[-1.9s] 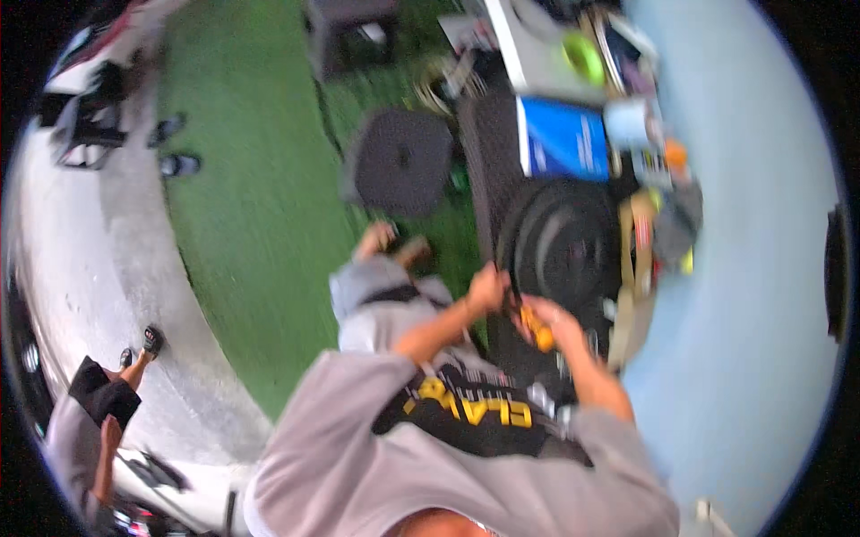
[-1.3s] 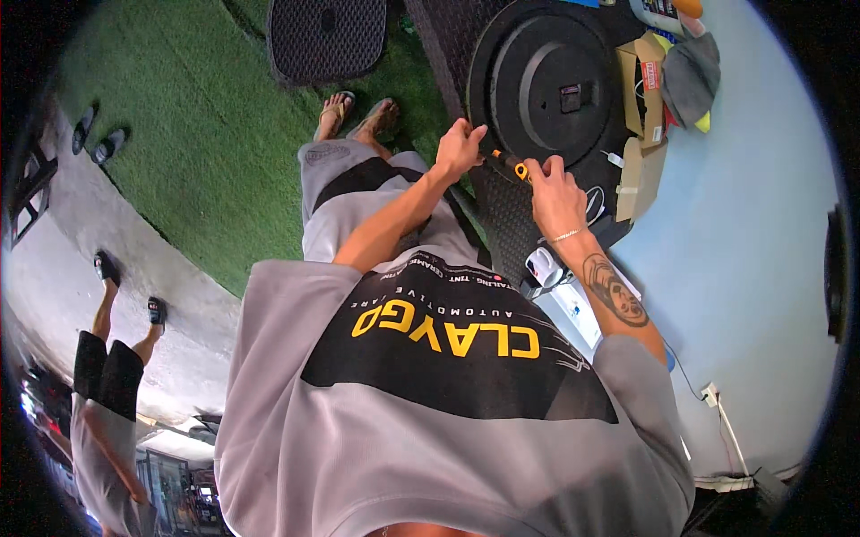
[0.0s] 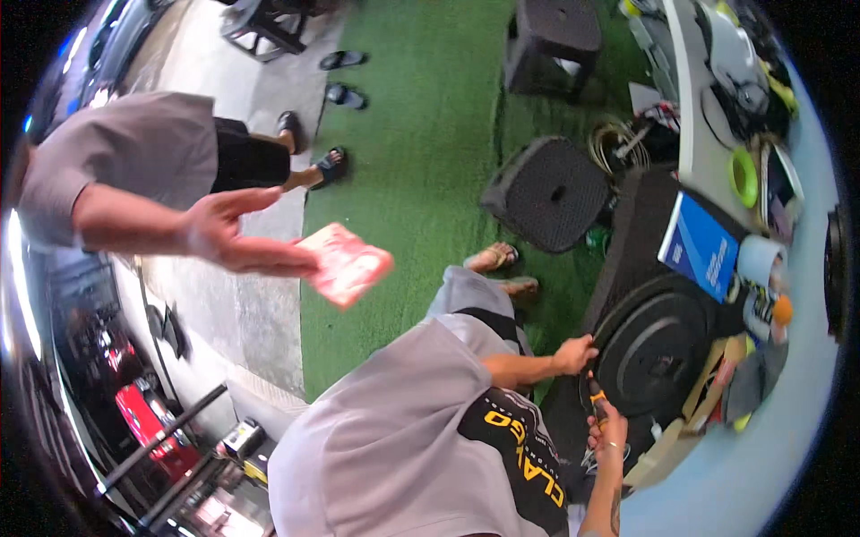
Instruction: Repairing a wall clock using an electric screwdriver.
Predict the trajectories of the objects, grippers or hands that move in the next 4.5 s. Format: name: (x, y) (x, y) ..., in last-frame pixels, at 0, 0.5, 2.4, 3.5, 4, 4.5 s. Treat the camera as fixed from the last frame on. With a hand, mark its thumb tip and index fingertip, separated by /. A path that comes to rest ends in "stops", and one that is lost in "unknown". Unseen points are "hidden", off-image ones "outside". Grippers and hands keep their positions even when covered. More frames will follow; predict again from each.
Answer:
black round wall clock: (653, 354) (658, 346) (649, 315) (655, 314) (651, 337) (649, 349)
yellow and black electric screwdriver: (598, 400) (606, 400) hidden hidden (586, 345) (585, 385)
left hand: (595, 353)/(590, 350) (601, 346)/(593, 342) (582, 331)/(568, 330) (579, 310)/(570, 309) (587, 329)/(575, 337) (573, 355)/(561, 357)
right hand: (608, 404)/(604, 403) (613, 398)/(611, 396) (593, 378)/(605, 371) (584, 338)/(585, 341) (592, 345)/(591, 348) (585, 379)/(572, 395)

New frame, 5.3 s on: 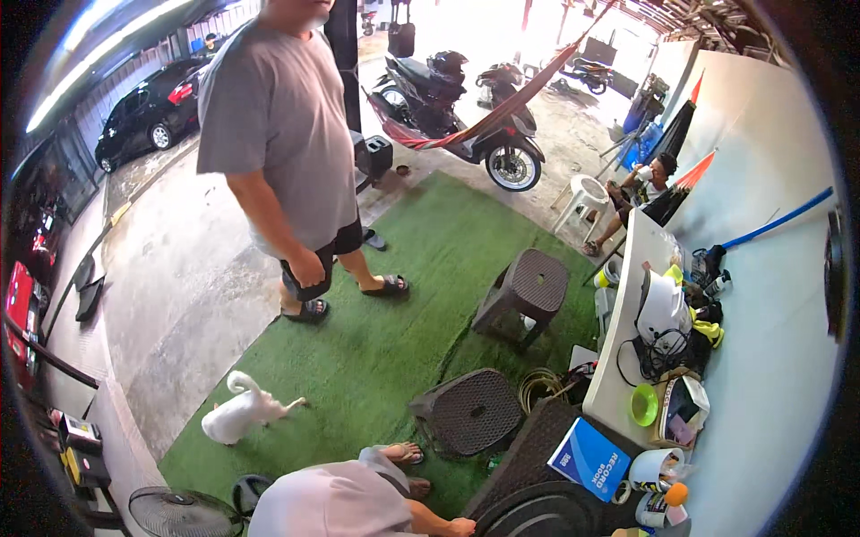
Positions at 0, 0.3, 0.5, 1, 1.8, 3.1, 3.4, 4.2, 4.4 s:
black round wall clock: (544, 520) (541, 518) (542, 519) outside stops
left hand: (467, 536)/(462, 531) (460, 534)/(456, 530) outside/(459, 535) (479, 517)/(470, 519) outside/(448, 536) outside outside (603, 480)/(603, 475) (586, 475)/(585, 473)

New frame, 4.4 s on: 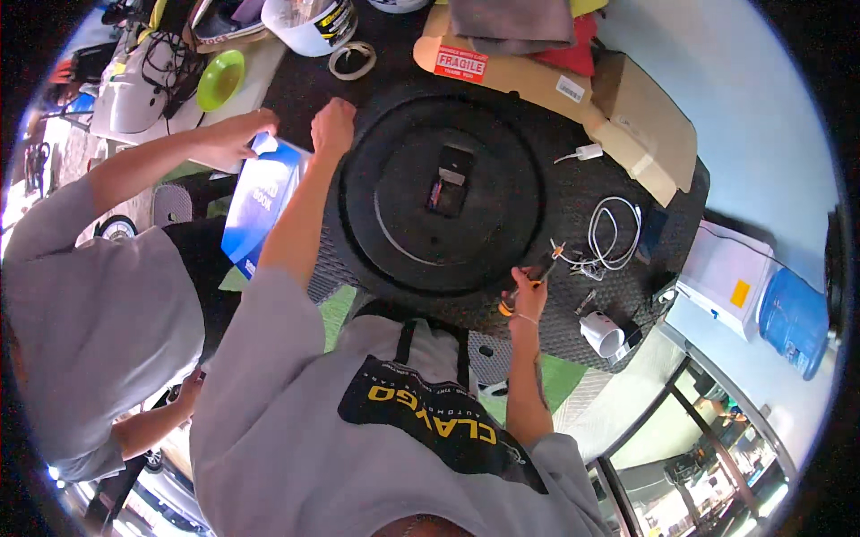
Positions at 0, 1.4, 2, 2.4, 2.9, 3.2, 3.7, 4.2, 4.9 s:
black round wall clock: (445, 191) (458, 236) (457, 238) (452, 239) (443, 243) (436, 244) (435, 240) (438, 245) (432, 248)
yellow and black electric screwdriver: (529, 279) (557, 316) (560, 306) (550, 292) (460, 178) (454, 165) (502, 229) (468, 160) (442, 152)
left hand: (348, 110)/(346, 110) (405, 151)/(405, 147) (402, 153)/(399, 147) (403, 155)/(413, 145) (404, 151)/(403, 143) (411, 150)/(407, 144) (409, 141)/(412, 138) (413, 150)/(411, 143) (407, 153)/(408, 143)
right hand: (516, 269)/(525, 270) (544, 300)/(558, 294) (543, 292)/(553, 285) (530, 284)/(540, 278) (469, 195)/(464, 164) (462, 179)/(457, 150) (517, 234)/(508, 211) (476, 174)/(471, 148) (452, 158)/(443, 140)

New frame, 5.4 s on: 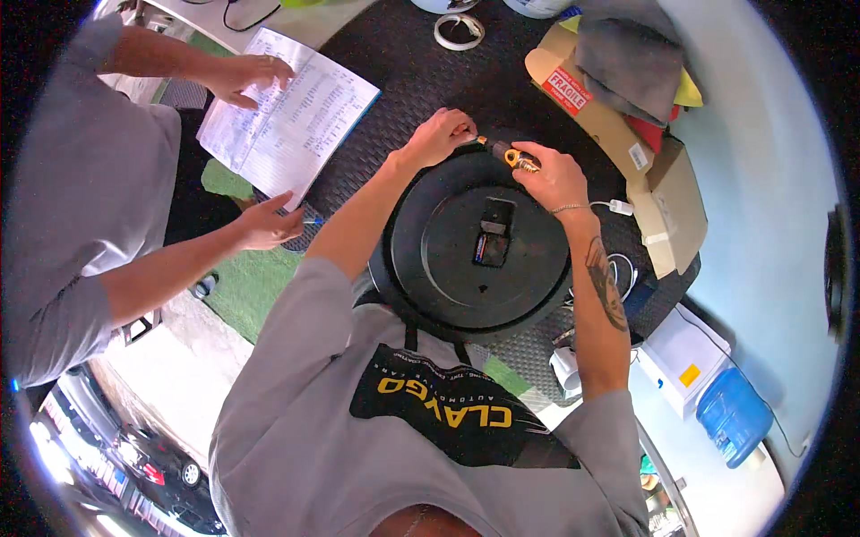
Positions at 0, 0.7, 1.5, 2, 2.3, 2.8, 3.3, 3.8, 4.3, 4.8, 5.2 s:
yellow and black electric screwdriver: (513, 157) (539, 160) (544, 155) (541, 158) (564, 236) (536, 271) (542, 254) (545, 222) (542, 230) (545, 236) (545, 249)
left hand: (475, 140)/(474, 131) (481, 122)/(484, 129) (489, 123)/(490, 131) (487, 127)/(486, 123) (473, 182)/(473, 174) (438, 214)/(440, 211) (468, 140)/(466, 132) (481, 135)/(485, 132) (486, 136)/(486, 130) (485, 135)/(487, 131) (487, 141)/(491, 138)
right hand: (521, 172)/(520, 148) (543, 183)/(543, 150) (552, 167)/(545, 134) (548, 168)/(539, 151) (568, 256)/(561, 230) (540, 285)/(540, 262) (546, 269)/(546, 245) (548, 237)/(551, 212) (544, 248)/(550, 220) (545, 256)/(552, 229) (544, 263)/(551, 238)

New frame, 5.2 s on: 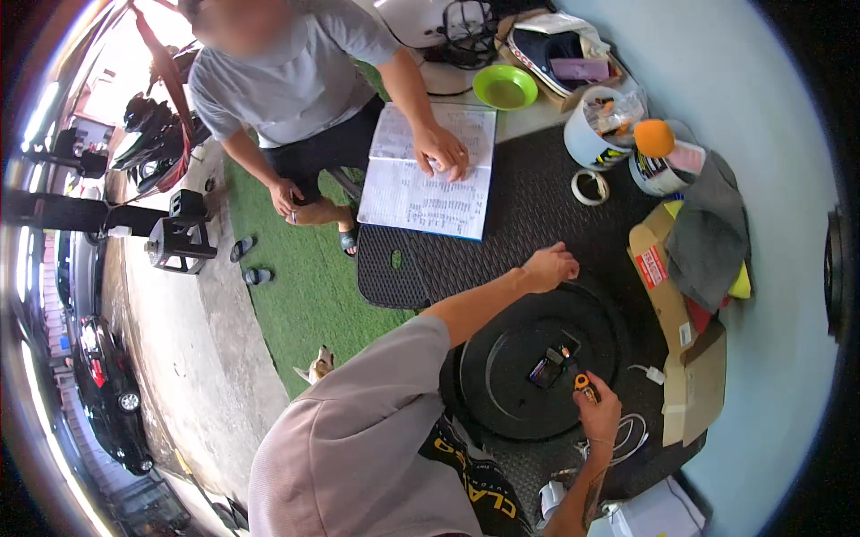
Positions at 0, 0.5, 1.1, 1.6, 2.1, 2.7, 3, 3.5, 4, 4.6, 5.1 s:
black round wall clock: (537, 364) (537, 364) (537, 364) (537, 364) (537, 364) (537, 354) (536, 353) (537, 357) (550, 361) (556, 345) (551, 351)
yellow and black electric screwdriver: (582, 383) (574, 386) (563, 389) (562, 388) (574, 385) (591, 305) (589, 299) (589, 300) (592, 273) (597, 274) (597, 280)
left hand: (568, 277)/(572, 276) (563, 266)/(567, 262) (562, 259)/(564, 258) (569, 270)/(566, 259) (572, 279)/(572, 268) (561, 268)/(563, 260) (560, 268)/(562, 260) (563, 271)/(564, 262) (572, 272)/(573, 267) (572, 278)/(578, 268) (572, 280)/(575, 271)

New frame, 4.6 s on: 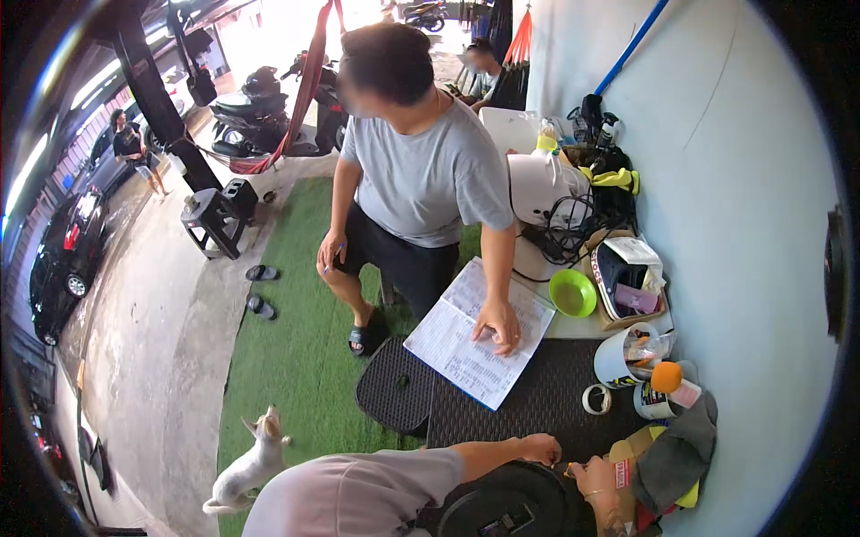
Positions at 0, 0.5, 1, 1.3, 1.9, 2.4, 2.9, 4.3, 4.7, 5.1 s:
black round wall clock: (511, 514) (506, 517) (497, 525) (496, 516) (493, 517) (496, 513) (492, 516) stops
yellow and black electric screwdriver: (571, 471) (570, 475) (568, 479) (572, 462) (567, 473) (588, 475) (567, 488) (573, 475) stops
left hand: (546, 467)/(554, 461) (546, 469)/(552, 463) (546, 474)/(550, 468) (541, 463)/(546, 460) (537, 473)/(553, 456) (553, 476)/(562, 463) (540, 471)/(535, 458) (554, 487)/(566, 469) (542, 483)/(560, 469) (541, 480)/(562, 469)
right hand: (572, 479)/(589, 467) (575, 475)/(590, 476) (567, 484)/(585, 476) (575, 472)/(588, 451) (569, 478)/(580, 472) (565, 474)/(572, 464) (549, 473)/(557, 486) (574, 469)/(585, 474) (574, 466)/(575, 487) (568, 474)/(578, 480)

